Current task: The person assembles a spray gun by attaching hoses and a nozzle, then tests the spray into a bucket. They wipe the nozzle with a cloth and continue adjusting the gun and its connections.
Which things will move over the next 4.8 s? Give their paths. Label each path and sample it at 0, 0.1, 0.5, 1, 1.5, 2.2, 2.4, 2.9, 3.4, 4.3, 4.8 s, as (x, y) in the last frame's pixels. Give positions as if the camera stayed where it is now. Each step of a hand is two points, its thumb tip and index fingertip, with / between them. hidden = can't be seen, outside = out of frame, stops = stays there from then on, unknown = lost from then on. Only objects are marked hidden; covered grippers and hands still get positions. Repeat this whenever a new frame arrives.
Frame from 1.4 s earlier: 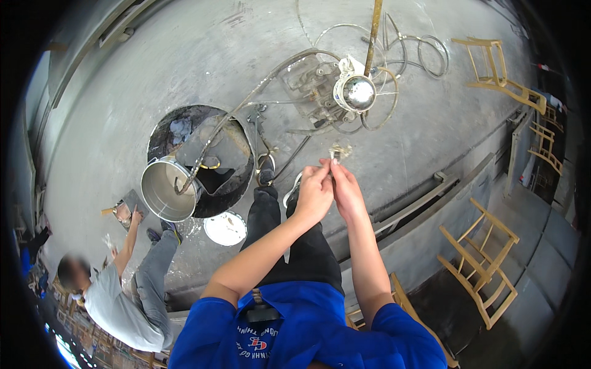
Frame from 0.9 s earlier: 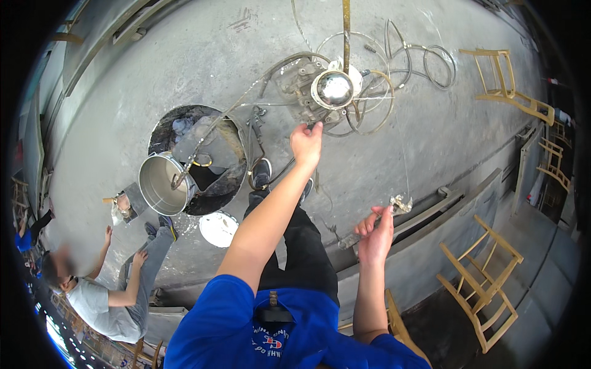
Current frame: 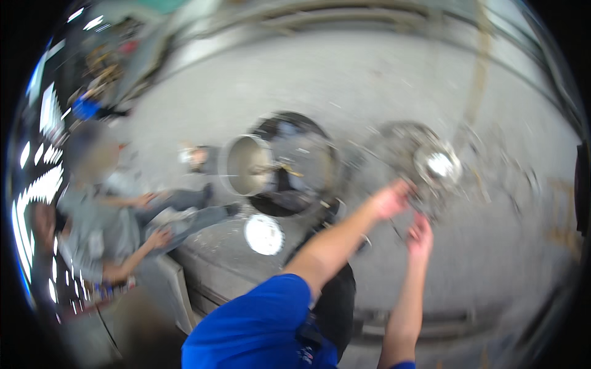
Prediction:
metal spray gun: (421, 216) (422, 219) (421, 227) (423, 228) (422, 226) (417, 229) (421, 225) (498, 273) (543, 188) hidden hidden
translucent grey hose: (408, 196) (409, 196) (409, 208) (412, 208) (406, 202) (406, 209) (410, 207) (407, 210) (410, 195) (398, 191) (403, 189)
left hand: (404, 183)/(411, 184) (401, 182)/(407, 183) (409, 183)/(396, 188) (407, 182)/(403, 188) (400, 178)/(409, 183) (409, 186)/(397, 190) (409, 179)/(399, 184) (404, 180)/(398, 184) (399, 179)/(391, 182) (403, 192)/(398, 190) (407, 195)/(402, 192)
right hand: (425, 218)/(421, 214) (422, 216)/(418, 212) (421, 216)/(418, 219) (422, 216)/(418, 213) (421, 215)/(417, 213) (416, 217)/(412, 216) (417, 215)/(413, 214) (496, 277)/(491, 264) (544, 201)/(538, 192) (479, 130)/(476, 125) (404, 180)/(397, 180)

